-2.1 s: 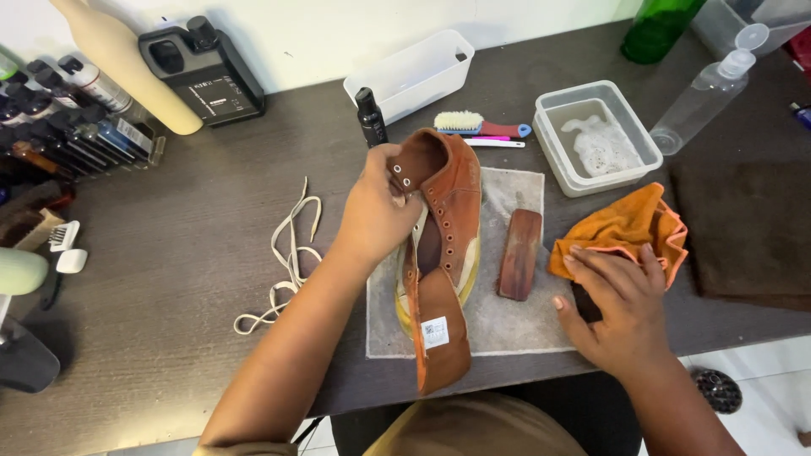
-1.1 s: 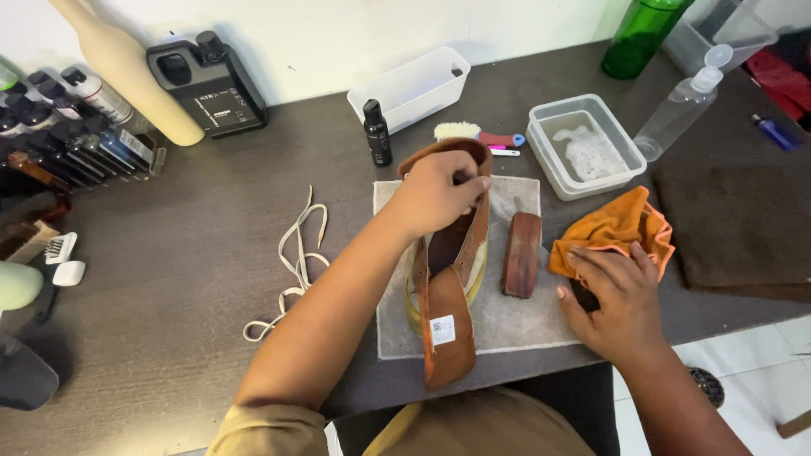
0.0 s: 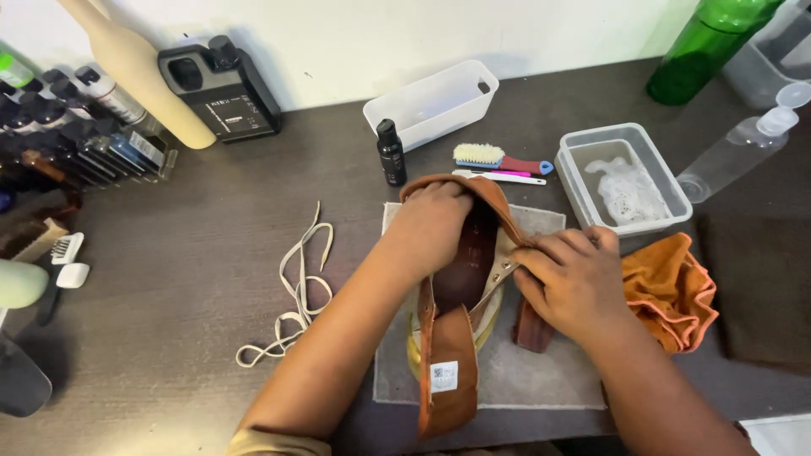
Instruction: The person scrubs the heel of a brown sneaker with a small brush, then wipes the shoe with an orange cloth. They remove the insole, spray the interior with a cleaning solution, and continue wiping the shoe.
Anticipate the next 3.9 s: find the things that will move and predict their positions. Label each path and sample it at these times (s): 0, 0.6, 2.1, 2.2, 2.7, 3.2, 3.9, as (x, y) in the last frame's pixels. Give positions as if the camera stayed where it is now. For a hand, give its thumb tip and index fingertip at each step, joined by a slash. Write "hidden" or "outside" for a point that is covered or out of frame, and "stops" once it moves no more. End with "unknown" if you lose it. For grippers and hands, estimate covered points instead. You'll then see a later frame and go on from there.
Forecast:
brown insole: (466, 263) (466, 263) (463, 284) (463, 286) (464, 283) (470, 278) (474, 276)
left hand: (456, 223)/(464, 214) (473, 238)/(455, 225) (484, 231)/(467, 217) (486, 231)/(468, 215) (488, 226)/(472, 214) (483, 227)/(470, 215) (481, 241)/(481, 212)

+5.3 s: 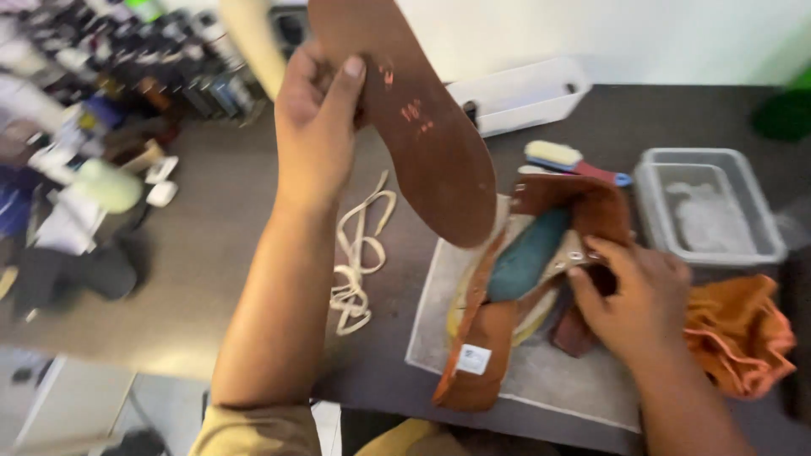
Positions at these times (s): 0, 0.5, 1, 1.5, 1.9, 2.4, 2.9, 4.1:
brown high-top sneaker: (526, 276) (527, 271) (533, 265) (525, 266) (507, 281) (523, 273) (501, 258) (523, 260)
brown insole: (408, 117) (328, 189) (348, 217) (343, 230) stops
wooden shoe brush with dark bristles: (577, 327) (577, 327) (577, 327) (577, 327) (577, 327) (577, 327) (577, 327) (578, 270)
left hand: (353, 65)/(353, 54) (307, 134)/(315, 128) (336, 173)/(337, 155) (344, 177)/(336, 175) (476, 231)/(459, 224) (504, 231)/(482, 239) (501, 225)/(486, 234) (545, 238)/(518, 247)
right hand: (574, 272)/(587, 241) (572, 276)/(589, 242) (571, 272)/(589, 237) (566, 272)/(586, 232) (575, 266)/(582, 233) (619, 260)/(607, 234) (567, 272)/(573, 251) (524, 318)/(537, 287)

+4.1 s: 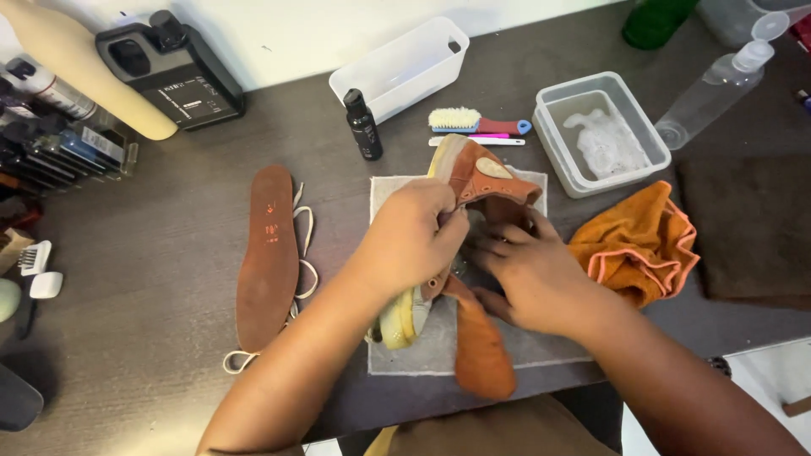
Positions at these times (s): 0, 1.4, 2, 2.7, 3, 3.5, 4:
wooden shoe brush with dark bristles: (504, 228) (530, 277) stops
left hand: (460, 212)/(437, 229) (442, 208)/(418, 225) (458, 214)/(434, 233) (445, 224)/(462, 218) (447, 224)/(464, 187) (463, 233)/(473, 204) (453, 223)/(457, 208)
right hand: (469, 292)/(473, 257) (548, 291)/(545, 273) (531, 318)/(539, 269) (681, 197)/(686, 174) (719, 140)/(740, 113) (452, 128)/(444, 80) (365, 132)/(353, 85)

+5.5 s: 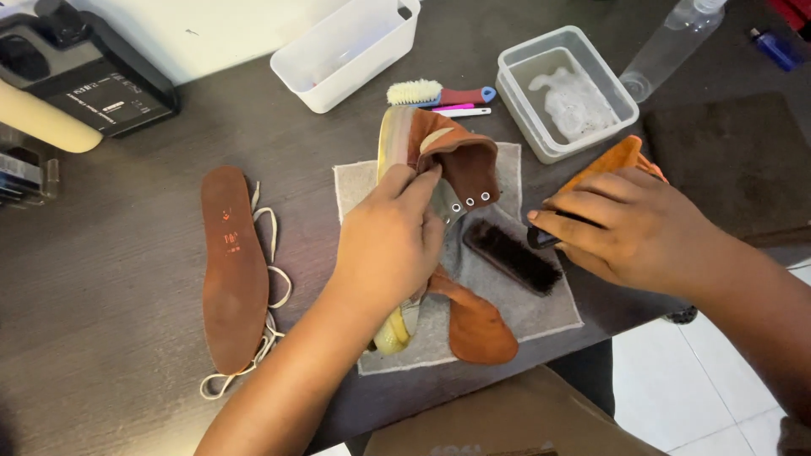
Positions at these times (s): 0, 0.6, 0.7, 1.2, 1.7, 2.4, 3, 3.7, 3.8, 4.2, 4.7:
small black spray bottle: (558, 233) (555, 232) (554, 231) (553, 231) (550, 227) (577, 201) (533, 103) (496, 77) (493, 70) stops
right hand: (559, 238)/(538, 220) (551, 234)/(533, 222) (550, 235)/(532, 222) (549, 229)/(527, 224) (542, 224)/(522, 219) (554, 214)/(551, 173) (534, 98)/(550, 70) (492, 65)/(509, 46) (489, 57)/(506, 39) (498, 81)/(527, 22) (515, 297)/(533, 246)

